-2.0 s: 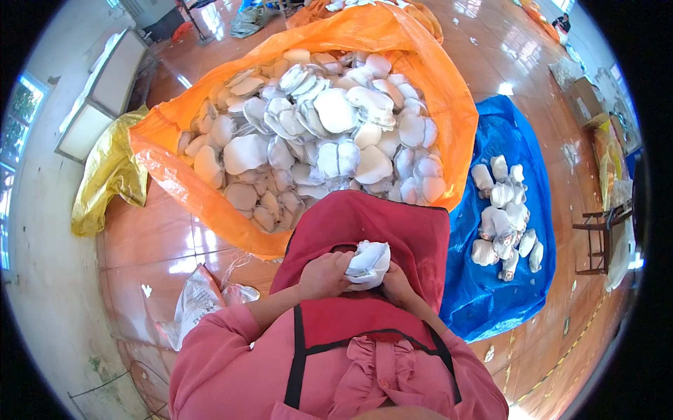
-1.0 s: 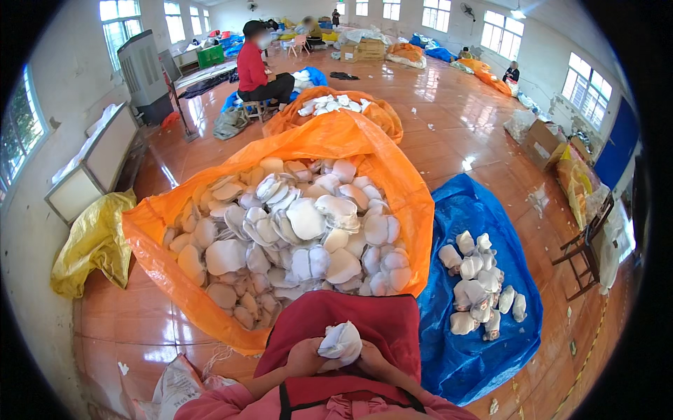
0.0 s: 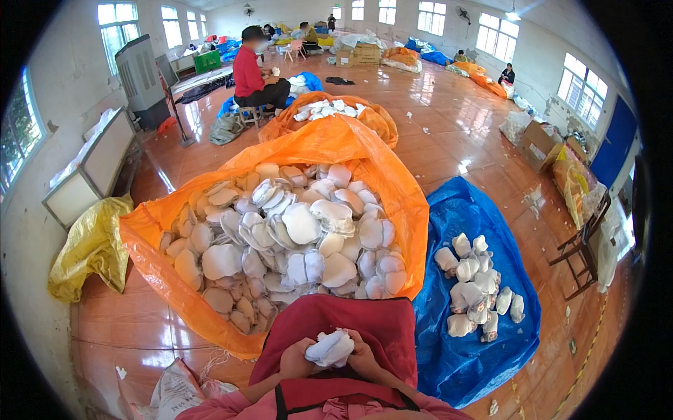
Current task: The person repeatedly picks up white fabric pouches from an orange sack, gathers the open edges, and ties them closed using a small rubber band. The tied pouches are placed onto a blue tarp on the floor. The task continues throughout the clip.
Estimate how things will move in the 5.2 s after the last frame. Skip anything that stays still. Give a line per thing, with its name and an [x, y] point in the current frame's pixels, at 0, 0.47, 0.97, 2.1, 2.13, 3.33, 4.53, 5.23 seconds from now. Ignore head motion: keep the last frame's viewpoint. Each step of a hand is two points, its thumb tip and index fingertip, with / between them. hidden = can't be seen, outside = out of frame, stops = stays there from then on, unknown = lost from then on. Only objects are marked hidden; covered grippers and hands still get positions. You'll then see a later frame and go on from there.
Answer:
white fabric pouch: [331, 349] [330, 345] [326, 342] [327, 344] [327, 342] [315, 351] [315, 354] [321, 354]
left hand: [324, 359]/[318, 346] [328, 357]/[324, 342] [328, 358]/[327, 342] [323, 342]/[312, 335] [323, 339]/[312, 334] [318, 332]/[310, 335] [316, 334]/[316, 326] [314, 334]/[314, 333]
right hand: [338, 353]/[333, 344] [335, 351]/[331, 335] [331, 347]/[326, 334] [335, 342]/[332, 334] [334, 341]/[332, 333] [322, 342]/[320, 331] [317, 341]/[311, 334] [321, 341]/[324, 337]

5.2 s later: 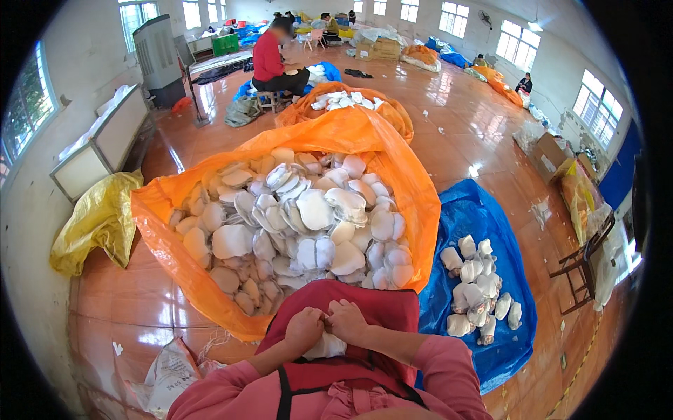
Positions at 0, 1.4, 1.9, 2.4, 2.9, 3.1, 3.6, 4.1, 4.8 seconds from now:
white fabric pouch: [326, 340] [324, 342] [304, 310] [312, 325] [313, 324] [313, 324] [317, 324] [324, 320] [320, 329]
left hand: [321, 319]/[321, 318] [322, 330]/[321, 315] [323, 307]/[324, 296] [326, 317]/[326, 303] [329, 318]/[325, 299] [329, 318]/[328, 300] [338, 326]/[344, 307] [341, 328]/[349, 306] [340, 331]/[349, 308]
right hand: [327, 327]/[330, 323] [322, 324]/[327, 322] [321, 302]/[327, 307] [322, 313]/[327, 315] [322, 313]/[331, 314] [326, 315]/[331, 314] [344, 316]/[343, 309] [344, 316]/[342, 306] [343, 321]/[348, 323]

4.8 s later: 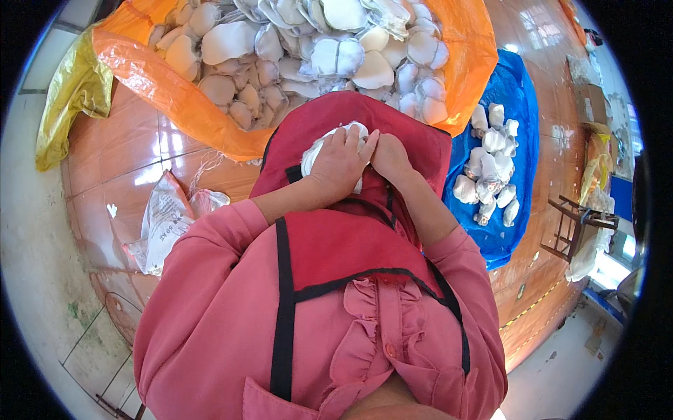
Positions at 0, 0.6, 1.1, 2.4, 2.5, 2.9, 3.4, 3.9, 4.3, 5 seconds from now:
white fabric pouch: [334, 153] [334, 152] [331, 156] [338, 179] stops
left hand: [361, 162]/[379, 135] [365, 175]/[386, 152] [353, 161]/[369, 137] [342, 181]/[344, 131] [341, 178]/[344, 131] [344, 179]/[348, 153] [343, 177]/[345, 157] [343, 175]/[348, 154] [343, 180]/[359, 146] [348, 182]/[381, 162]
right hand: [363, 148]/[367, 151] [366, 150]/[357, 148] [359, 160]/[360, 157] [356, 173]/[353, 155] [357, 171]/[352, 155] [350, 168]/[352, 159] [348, 169]/[355, 159] [349, 168]/[356, 153] [358, 166]/[353, 158] [362, 173]/[356, 170]

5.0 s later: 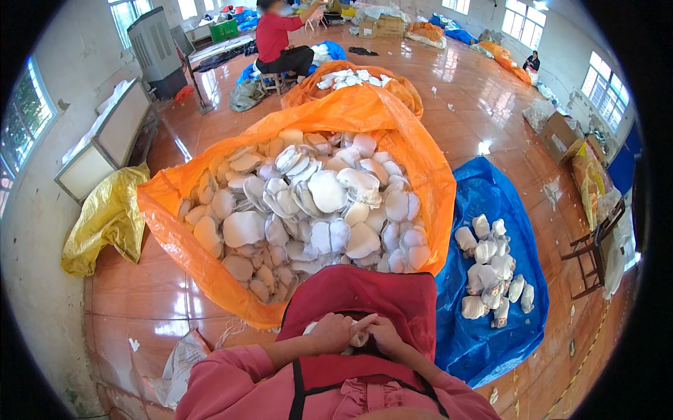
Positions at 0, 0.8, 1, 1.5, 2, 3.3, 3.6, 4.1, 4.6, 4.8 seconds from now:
left hand: [351, 335]/[374, 314] [356, 340]/[370, 342] [354, 340]/[370, 342] [352, 338]/[370, 343] [345, 332]/[368, 322] [352, 332]/[354, 302] [346, 320]/[343, 309] [350, 310]/[342, 309] [343, 304]/[334, 306] [339, 309]/[330, 311]
right hand: [363, 326]/[357, 325] [365, 333]/[362, 329] [363, 334]/[361, 329] [364, 336]/[361, 333] [364, 327]/[365, 326] [363, 328]/[361, 311] [367, 320]/[371, 310] [362, 318]/[359, 311] [353, 333]/[353, 323] [358, 335]/[355, 324]

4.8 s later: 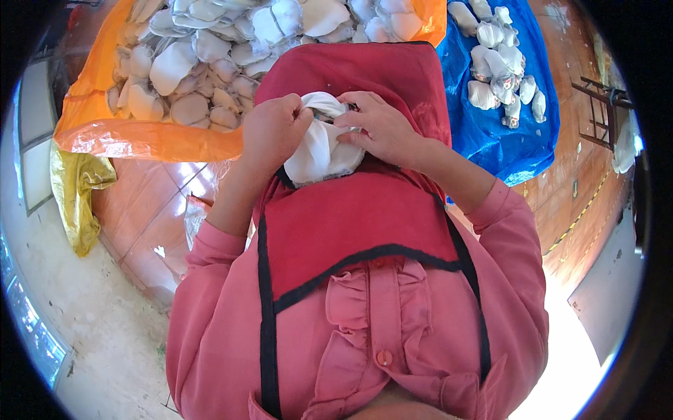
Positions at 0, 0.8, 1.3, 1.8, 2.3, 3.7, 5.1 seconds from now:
white fabric pouch: [322, 140] [320, 135] [323, 133] [325, 136] [340, 137] [350, 124] [350, 139]
left hand: [308, 111]/[298, 116] [318, 118]/[317, 114] [321, 146]/[312, 131] [324, 172]/[306, 161] [333, 125]/[337, 116] [343, 102]/[338, 94] [349, 111]/[344, 110]
right hand: [345, 141]/[338, 126] [340, 121]/[334, 116] [339, 131]/[335, 128] [347, 169]/[346, 160] [352, 122]/[341, 116] [361, 117]/[360, 104] [364, 125]/[357, 119]

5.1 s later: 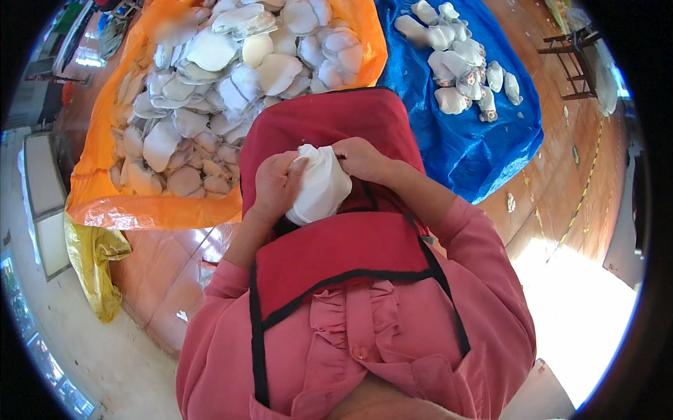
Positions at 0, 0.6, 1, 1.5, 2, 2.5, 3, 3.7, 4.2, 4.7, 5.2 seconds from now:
white fabric pouch: [317, 184] [324, 173] [310, 174] [310, 179] [301, 184] [303, 186] [293, 158] [278, 158] [283, 161] [292, 169] [296, 176]
left hand: [304, 158]/[303, 158] [307, 148]/[295, 154] [302, 141]/[293, 143] [301, 142]/[303, 146] [302, 141]/[293, 150] [314, 143]/[302, 153] [300, 131]/[281, 124] [269, 141]/[262, 142] [276, 139]/[268, 140] [284, 139]/[278, 141] [289, 144]/[277, 150]
right hand: [329, 166]/[323, 163] [329, 153]/[324, 149] [313, 158]/[305, 153] [316, 164]/[308, 150] [316, 174]/[315, 170] [314, 182]/[311, 176] [308, 154]/[311, 146] [278, 152]/[288, 147] [283, 151]/[292, 143] [294, 155]/[300, 150] [298, 167]/[305, 158]

